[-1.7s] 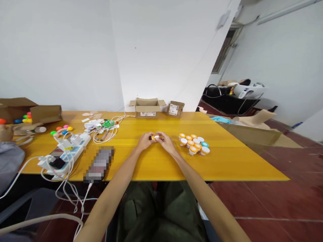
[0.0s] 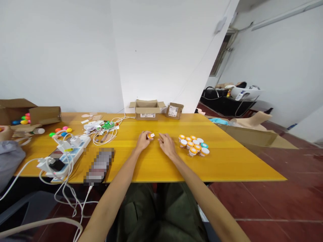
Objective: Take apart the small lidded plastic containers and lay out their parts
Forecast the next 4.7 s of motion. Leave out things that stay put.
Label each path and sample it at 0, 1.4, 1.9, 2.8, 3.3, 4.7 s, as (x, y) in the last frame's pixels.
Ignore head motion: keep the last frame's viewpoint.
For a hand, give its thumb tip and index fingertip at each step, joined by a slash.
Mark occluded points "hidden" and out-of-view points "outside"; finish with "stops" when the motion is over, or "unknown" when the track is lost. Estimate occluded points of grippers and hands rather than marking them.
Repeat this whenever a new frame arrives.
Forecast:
orange container lid: (150, 136) (157, 136) (158, 138) (156, 138) (156, 140) (154, 137)
left hand: (152, 139)/(152, 136) (157, 138)/(156, 134) (150, 135)/(146, 131) (154, 137)/(155, 136) (155, 137)/(156, 139) (156, 135)/(154, 134)

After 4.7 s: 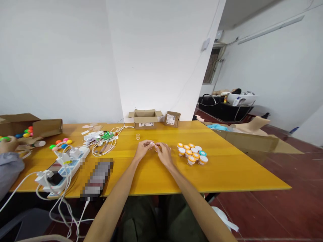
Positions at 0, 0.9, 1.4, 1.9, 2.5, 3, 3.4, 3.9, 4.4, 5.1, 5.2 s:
small white plastic piece: (152, 144) (154, 146) (154, 147) (154, 147) (154, 146) (146, 145) (144, 144) (141, 143) (138, 142) stops
left hand: (155, 144)/(153, 143) (157, 147)/(156, 145) (157, 148)/(157, 145) (157, 148)/(157, 145) (157, 149)/(157, 147) (148, 146)/(149, 144) (142, 145)/(144, 142) (143, 146)/(146, 147) (158, 146)/(157, 145) stops

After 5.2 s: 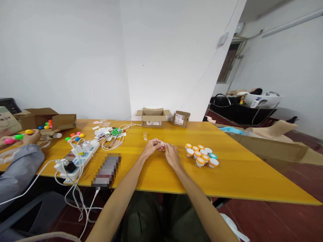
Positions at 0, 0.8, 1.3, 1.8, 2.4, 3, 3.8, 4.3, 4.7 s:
small white plastic piece: (162, 144) (159, 142) (153, 142) stops
left hand: (164, 144)/(163, 145) (162, 143)/(160, 143) (152, 145)/(156, 142) (154, 143)/(158, 141) (161, 145)/(161, 149) (158, 143)/(160, 146) (148, 143)/(151, 141) (156, 149)/(163, 146) (159, 153)/(164, 146)
right hand: (164, 143)/(162, 150) (164, 142)/(162, 149) (159, 146)/(159, 150) (159, 149)/(158, 152) (162, 147)/(159, 150) (162, 146)/(160, 147) (160, 148)/(159, 148) stops

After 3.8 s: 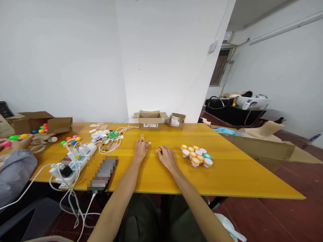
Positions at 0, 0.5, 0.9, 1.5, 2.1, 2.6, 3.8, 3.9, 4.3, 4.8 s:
left hand: (146, 145)/(148, 144) (154, 151)/(159, 148) (156, 155)/(161, 148) (155, 154)/(161, 147) (157, 154)/(161, 147) (156, 154)/(160, 147) (155, 154)/(159, 151) stops

